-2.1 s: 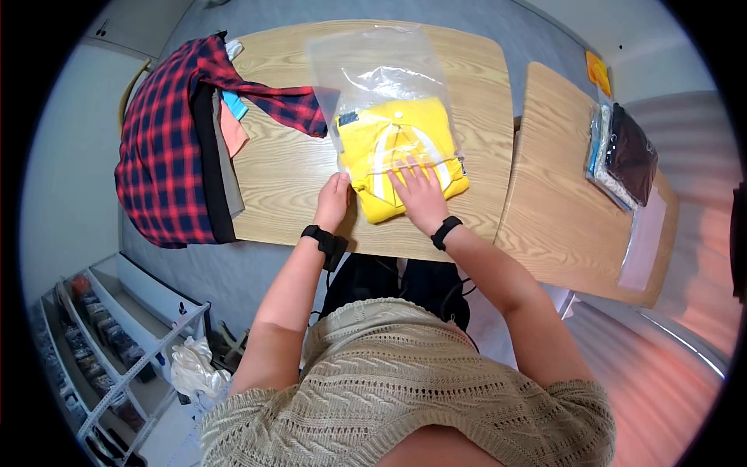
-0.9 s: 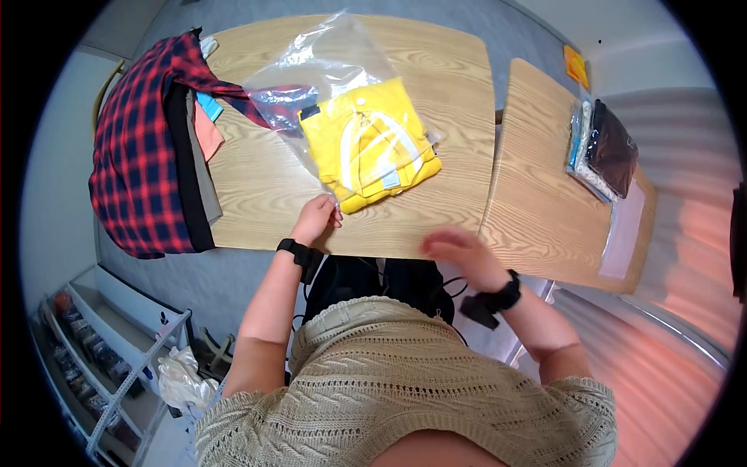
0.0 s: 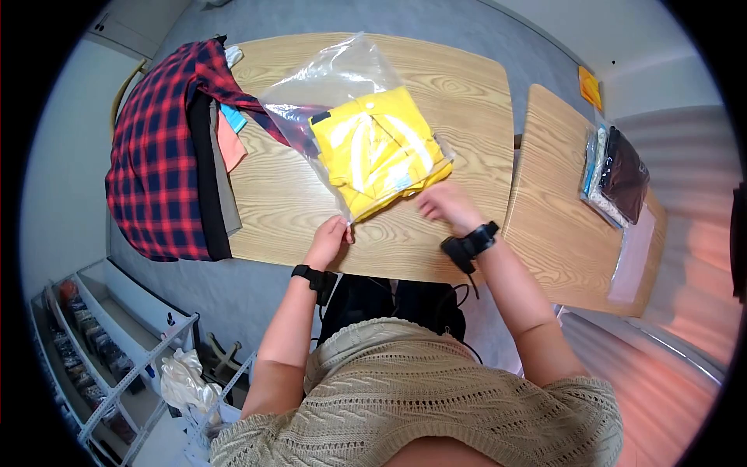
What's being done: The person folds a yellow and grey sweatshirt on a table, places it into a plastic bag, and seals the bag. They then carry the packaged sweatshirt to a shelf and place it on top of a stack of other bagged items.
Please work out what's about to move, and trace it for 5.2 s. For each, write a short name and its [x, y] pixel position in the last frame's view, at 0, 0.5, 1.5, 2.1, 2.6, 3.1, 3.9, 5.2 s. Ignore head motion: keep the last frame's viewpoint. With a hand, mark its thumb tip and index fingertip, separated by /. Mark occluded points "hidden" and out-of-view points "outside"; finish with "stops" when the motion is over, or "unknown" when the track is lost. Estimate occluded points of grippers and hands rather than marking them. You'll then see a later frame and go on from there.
folded yellow sweatshirt: [379, 152] [373, 149] [558, 218] [452, 157] [452, 157] [452, 157] [457, 166] [437, 203]
clear plastic zip bag: [356, 123] [358, 122] [555, 202] [440, 182] [442, 183] [443, 182] [472, 198] [456, 225]
left hand: [344, 216]/[349, 228] [319, 204]/[326, 218] [429, 89]/[419, 166] [353, 208]/[355, 203] [404, 231]/[399, 197] [395, 247]/[400, 237] [454, 269]/[447, 266] [493, 148]/[477, 128]
right hand: [424, 190]/[420, 199] [441, 161]/[437, 171] [679, 259]/[665, 278] [503, 241]/[505, 240] [480, 218]/[484, 218] [482, 252]/[478, 248] [469, 231]/[489, 207] [472, 215]/[474, 196]

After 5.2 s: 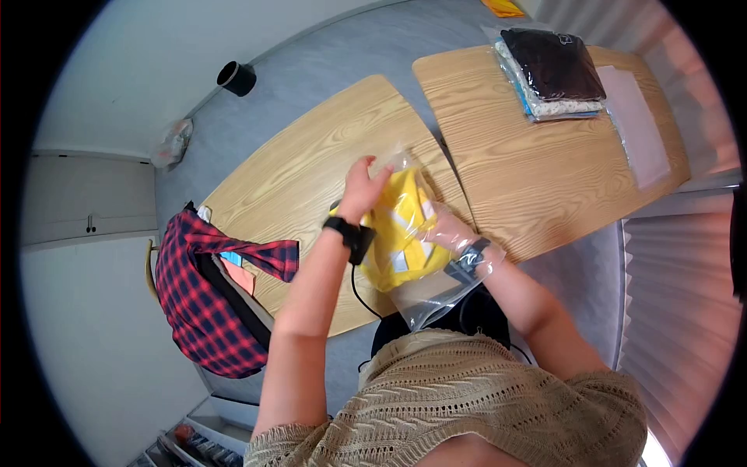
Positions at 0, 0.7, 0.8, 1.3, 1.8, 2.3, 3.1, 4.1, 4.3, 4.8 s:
folded yellow sweatshirt: [399, 229] [411, 222] [413, 223] [408, 216] [381, 192] [373, 196] [361, 202] [364, 200] [365, 200] [357, 202]
clear plastic zip bag: [414, 242] [420, 221] [420, 220] [405, 217] [394, 214] [388, 221] [381, 224] [384, 219] stops
left hand: [388, 164]/[372, 156] [346, 138]/[348, 152] [344, 136]/[340, 148] [415, 281]/[415, 296] [422, 295]/[420, 310] [403, 298]/[405, 314] [338, 237]/[335, 229] [343, 235]/[335, 227] [342, 234]/[334, 225] [326, 236]/[336, 227]
right hand: [412, 229]/[412, 208] [439, 224]/[439, 208] [440, 228]/[440, 214] [438, 223]/[428, 218] [393, 212]/[385, 213] [384, 226]/[402, 225] [354, 231]/[347, 218] [324, 215]/[335, 185] [333, 206]/[338, 187] [328, 225]/[322, 215]

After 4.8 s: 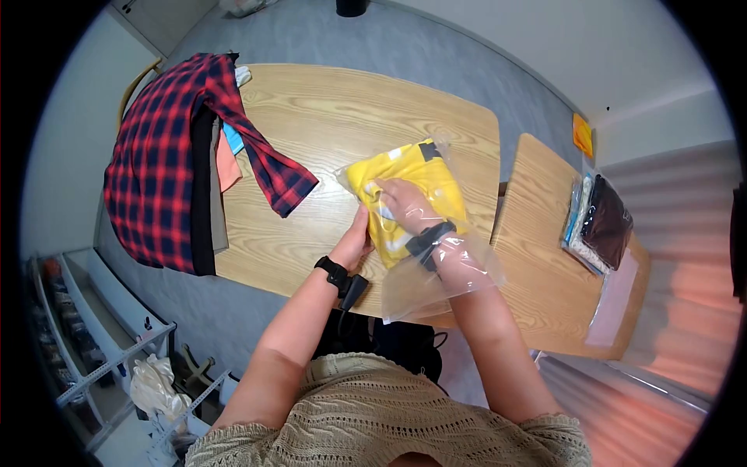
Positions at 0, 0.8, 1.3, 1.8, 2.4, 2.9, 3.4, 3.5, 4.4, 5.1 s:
folded yellow sweatshirt: [406, 196] [409, 195] [413, 194] [412, 195] [409, 198] [407, 210] [400, 301] [398, 306] [411, 258] [418, 250]
clear plastic zip bag: [419, 225] [422, 224] [416, 222] [413, 227] [409, 233] [405, 244] [412, 305] [410, 304] [416, 263] [436, 255]
left hand: [365, 204]/[370, 200] [383, 201]/[371, 193] [373, 191]/[375, 181] [378, 251]/[363, 239] [359, 273]/[350, 281] [351, 262]/[343, 275] [331, 225]/[327, 246] [333, 235]/[329, 253] [321, 261]/[312, 200] [372, 166]/[374, 164]
right hand: [379, 196]/[377, 182] [412, 192]/[424, 165] [380, 234]/[381, 203] [391, 289]/[380, 262] [454, 288]/[453, 288] [445, 289]/[442, 296] [517, 266]/[506, 274] [510, 273]/[498, 275] [479, 250]/[471, 247] [528, 224]/[529, 217]

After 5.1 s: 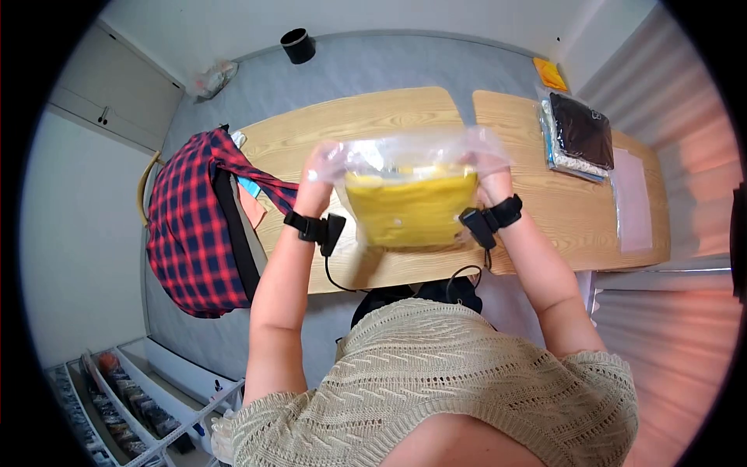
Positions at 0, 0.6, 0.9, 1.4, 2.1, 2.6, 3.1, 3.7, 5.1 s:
clear plastic zip bag: [411, 190] [417, 203] [417, 204] [419, 203] [422, 202] [419, 201] [419, 193] stops
left hand: [342, 149]/[345, 148] [372, 224]/[379, 233] [365, 219]/[372, 228] [371, 213]/[379, 226] [376, 219]/[383, 229] [365, 220]/[368, 230] [422, 205]/[419, 177] [421, 205]/[418, 180] [419, 197]/[416, 173]
right hand: [469, 141]/[467, 136] [465, 213]/[457, 228] [473, 209]/[467, 225] [477, 199]/[471, 220] [479, 200]/[479, 214] [427, 210]/[422, 190] [429, 204]/[423, 184] [429, 205]/[423, 186] [424, 192]/[419, 175]

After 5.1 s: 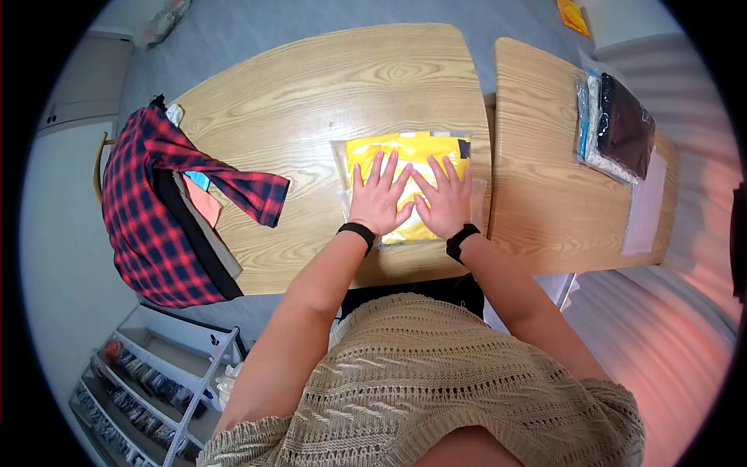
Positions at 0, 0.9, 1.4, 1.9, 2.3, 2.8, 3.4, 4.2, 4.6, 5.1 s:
folded yellow sweatshirt: [409, 187] [413, 191] [409, 191] [416, 236] [405, 186] [398, 202] [390, 201] [390, 192] [390, 198] [394, 201]
clear plastic zip bag: [409, 189] [416, 193] [411, 193] [416, 229] [405, 184] [398, 202] [392, 201] [390, 192] [390, 198] [394, 201]
left hand: [411, 198]/[409, 164] [409, 200]/[409, 164] [366, 250]/[372, 222] [339, 263]/[350, 231] [357, 216]/[329, 173] [344, 203]/[328, 191] [390, 212]/[391, 179] unknown
right hand: [418, 193]/[414, 169] [458, 211]/[484, 182] [458, 199]/[464, 194] [495, 217]/[504, 188] [457, 197]/[491, 150] [454, 191]/[467, 178] [404, 218]/[397, 189] [404, 210]/[396, 182] [405, 215]/[404, 179] [438, 191]/[442, 179]

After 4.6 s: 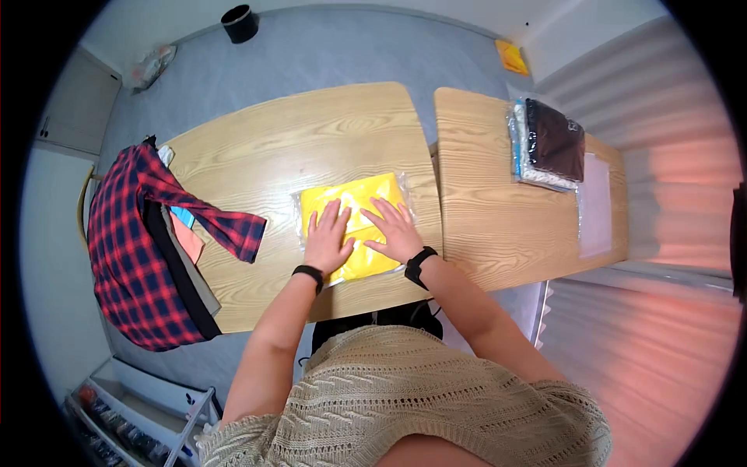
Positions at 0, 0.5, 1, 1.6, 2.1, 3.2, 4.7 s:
folded yellow sweatshirt: [354, 225] [358, 233] [384, 274] [420, 330] [429, 370] [341, 361] outside
clear plastic zip bag: [354, 225] [358, 233] [386, 272] [419, 330] [428, 369] [338, 364] outside
green chair with wooden backrest: hidden hidden [389, 385] [389, 385] [389, 385] [294, 348] [295, 418]
left hand: [349, 234]/[346, 206] [325, 250]/[311, 232] [357, 297]/[335, 291] [422, 357]/[405, 372] [449, 385]/[443, 403] [334, 374]/[334, 362] [390, 457]/[390, 449]
right hand: [367, 240]/[364, 208] [394, 219]/[397, 211] [415, 258]/[406, 253] [434, 308]/[413, 308] [433, 356]/[416, 360] [374, 348]/[350, 332] outside

